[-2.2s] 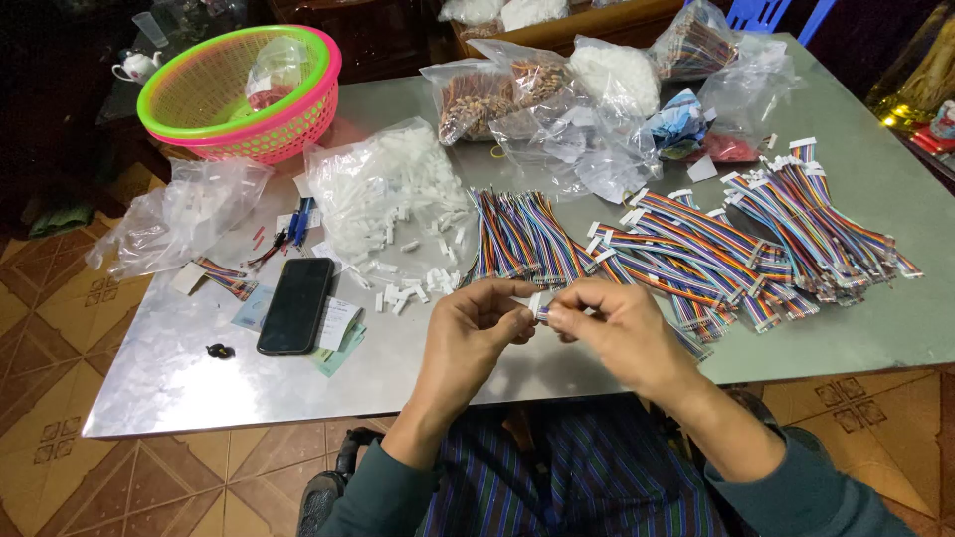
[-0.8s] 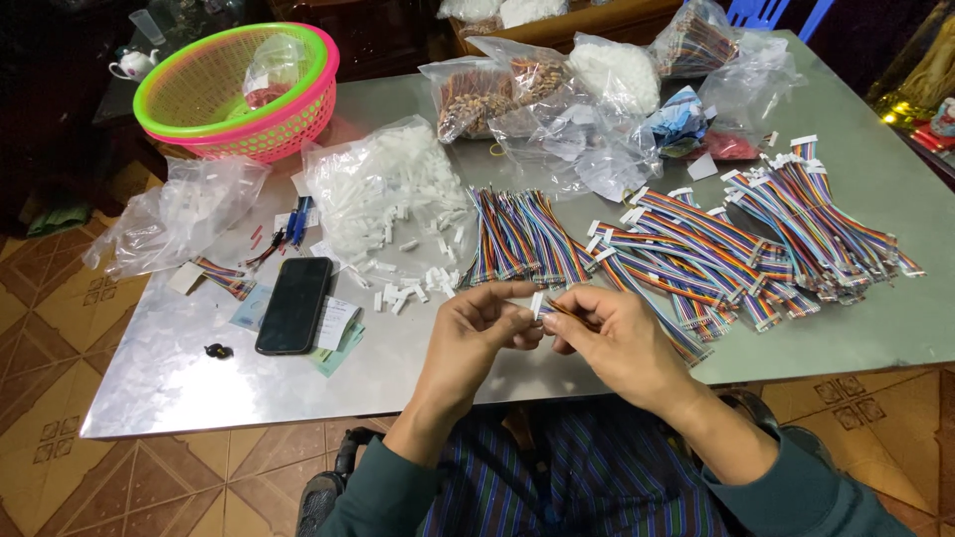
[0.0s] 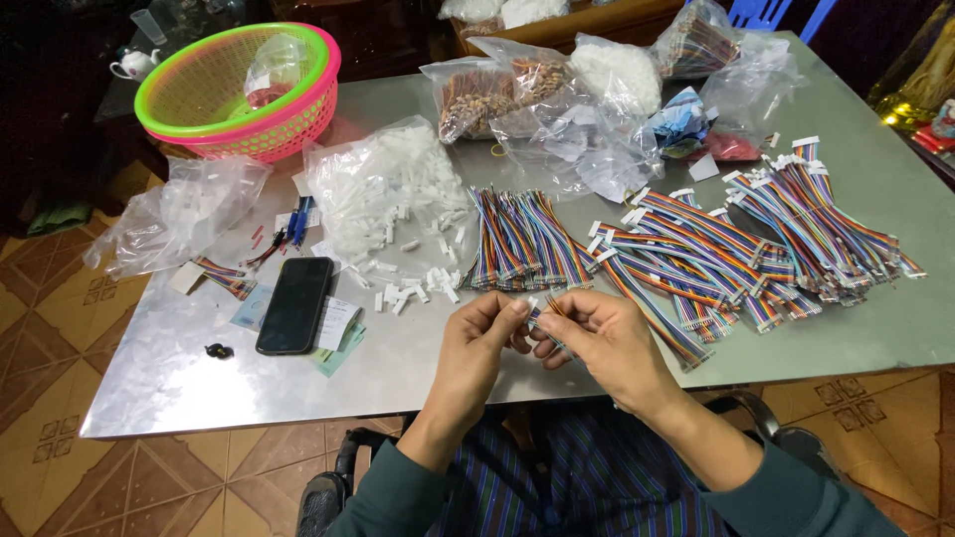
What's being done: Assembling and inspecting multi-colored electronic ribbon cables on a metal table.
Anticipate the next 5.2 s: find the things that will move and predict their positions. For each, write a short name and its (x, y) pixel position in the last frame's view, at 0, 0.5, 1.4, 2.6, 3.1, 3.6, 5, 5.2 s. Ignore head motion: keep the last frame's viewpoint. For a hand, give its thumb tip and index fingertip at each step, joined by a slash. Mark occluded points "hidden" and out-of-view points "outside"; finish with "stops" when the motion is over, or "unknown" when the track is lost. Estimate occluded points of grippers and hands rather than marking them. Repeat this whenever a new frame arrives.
rainbow ribbon cable with white connector: (564, 331) (569, 357) (562, 347) (555, 364) (561, 362) (569, 377) (575, 330) (573, 340)
left hand: (523, 302)/(528, 323) (521, 298)/(526, 317) (526, 297)/(520, 274) (529, 310)/(524, 290) (524, 300)/(519, 285) (537, 307)/(533, 298) (602, 405)/(593, 412) (584, 384)/(560, 375)
right hand: (540, 315)/(536, 326) (542, 311)/(537, 325) (530, 307)/(533, 308) (532, 320)/(527, 321) (524, 320)/(525, 315) (536, 324)/(539, 336) (573, 278)/(576, 283) (572, 293)/(575, 299)

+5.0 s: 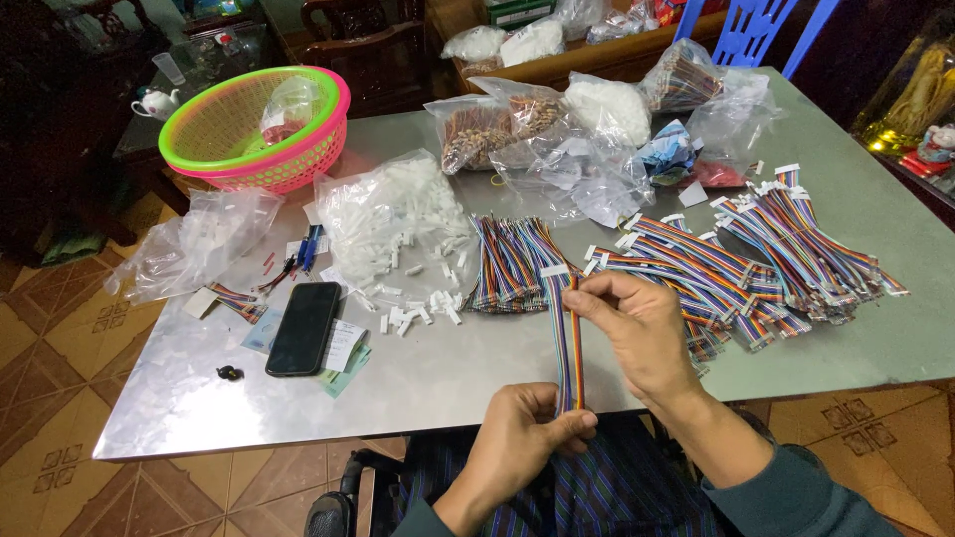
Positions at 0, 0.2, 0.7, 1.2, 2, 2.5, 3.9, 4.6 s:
rainbow ribbon cable with white connector: (569, 346) (569, 353) (571, 388) (577, 391) (576, 405) (587, 405) (541, 332) (635, 343)
left hand: (596, 418)/(588, 425) (579, 398)/(556, 390) (533, 325)/(533, 332) (519, 329)/(518, 321) (523, 324)/(528, 321) (537, 340)/(530, 316) (522, 329)/(508, 296) (515, 334)/(512, 321)
right hand: (565, 296)/(569, 301) (565, 311)/(568, 317) (535, 338)/(538, 345) (548, 325)/(548, 328) (546, 338)/(545, 344) (555, 335)/(554, 341) (540, 335)/(532, 338) (567, 304)/(584, 286)

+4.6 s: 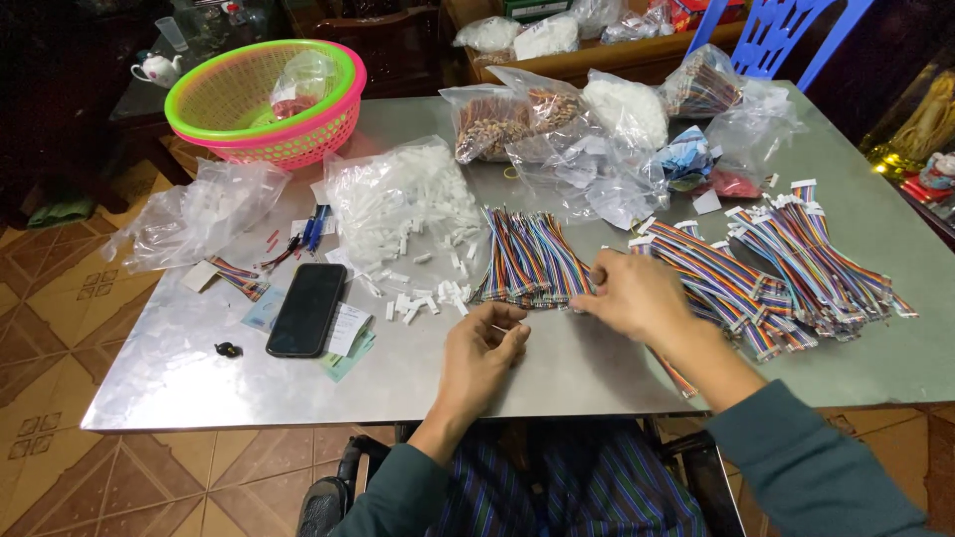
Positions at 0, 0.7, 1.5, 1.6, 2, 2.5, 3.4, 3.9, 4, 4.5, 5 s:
rainbow ribbon cable with white connector: (657, 346) (650, 290) stops
split rainbow ribbon cable: hidden (538, 267) (571, 288) (572, 287) (591, 307) (599, 340) (593, 395) (572, 339) (578, 337) (590, 344) (593, 345)
left hand: (526, 329)/(523, 316) (538, 330)/(530, 327) (565, 351)/(559, 357) (561, 352)/(558, 354) (573, 371)/(568, 381) (568, 371)/(566, 356) (560, 331)/(548, 333) (538, 315)/(534, 325) (546, 316)/(541, 322) (458, 313)/(460, 305) (464, 316)/(457, 312)
right hand: (580, 302)/(598, 286) (543, 321)/(543, 319) (546, 326)/(549, 334) (543, 331)/(547, 333) (568, 313)/(572, 312) (579, 306)/(596, 314) (547, 354)/(558, 358) (539, 332)/(542, 344) (544, 331)/(544, 338) (557, 313)/(560, 324) (558, 307)/(560, 315)

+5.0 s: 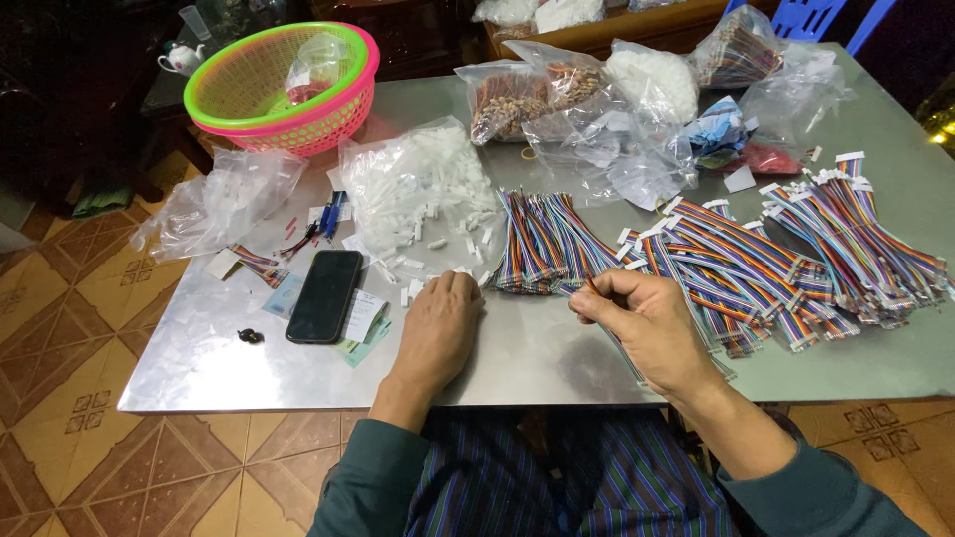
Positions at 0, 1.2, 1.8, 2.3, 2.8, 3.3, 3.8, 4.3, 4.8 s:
split rainbow ribbon cable: (612, 336) (582, 307) (587, 308) (593, 312) (596, 319) (590, 315) (608, 358) (588, 380) (596, 380)
small white plastic connector: hidden (538, 287) (546, 295) (550, 300) (550, 302) (544, 298) (555, 306) hidden hidden
left hand: (479, 304)/(472, 301) (530, 287)/(539, 272) (536, 289)/(546, 274) (540, 296)/(546, 278) (544, 311)/(550, 285) (542, 308)/(545, 283) (554, 310)/(552, 296) (574, 313)/(568, 308) (566, 317)/(559, 319)
right hand: (575, 296)/(577, 304) (565, 307)/(563, 316) (566, 310)/(567, 322) (571, 311)/(579, 327) (576, 308)/(584, 324) (572, 317)/(575, 331) (567, 306)/(567, 315) (546, 325)/(551, 332) (548, 337)/(555, 347)

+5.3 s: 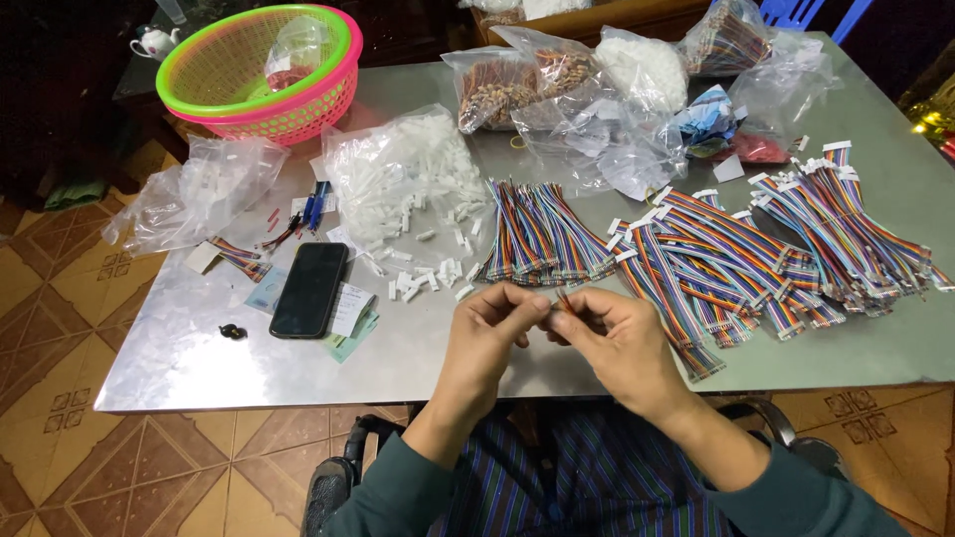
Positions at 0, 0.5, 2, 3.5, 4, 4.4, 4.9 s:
split rainbow ribbon cable: (579, 319) (575, 309) (573, 301) (580, 305) (587, 318) (579, 304) (584, 309)
left hand: (551, 300)/(548, 308) (548, 296)/(544, 303) (529, 285)/(535, 272) (540, 304)/(538, 280) stops
right hand: (543, 315)/(543, 327) (546, 305)/(548, 317) (555, 300)/(553, 306) (569, 311)/(569, 320) (560, 304)/(564, 320) stops

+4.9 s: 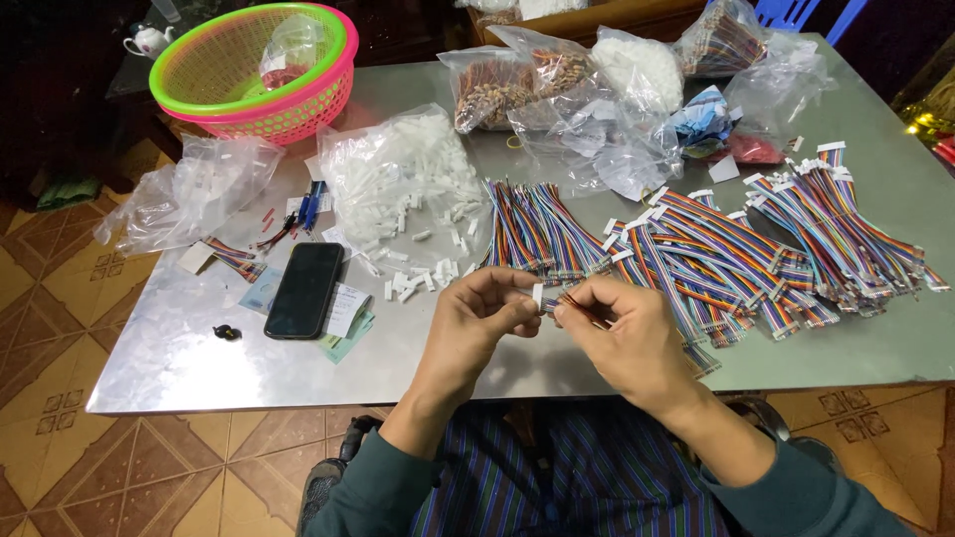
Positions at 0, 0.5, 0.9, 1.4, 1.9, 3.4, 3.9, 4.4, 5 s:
split rainbow ribbon cable: (582, 310) (577, 303) (575, 308) (580, 310) (567, 302) (569, 310) (562, 313) (584, 341) (585, 352)
left hand: (535, 303)/(535, 281) (540, 303)/(540, 282) (536, 304)/(536, 282) (536, 303)/(538, 280) (532, 298)/(534, 274) (528, 301)/(532, 281) (536, 293)/(542, 307) (538, 290)/(536, 268) (540, 306)/(541, 280)
right hand: (560, 310)/(566, 322) (557, 308)/(565, 320) (558, 310)/(568, 327) (562, 304)/(564, 317) (556, 295)/(551, 307) (546, 304)/(542, 320) (539, 306)/(535, 318) (547, 298)/(549, 303) (549, 310)/(551, 317)

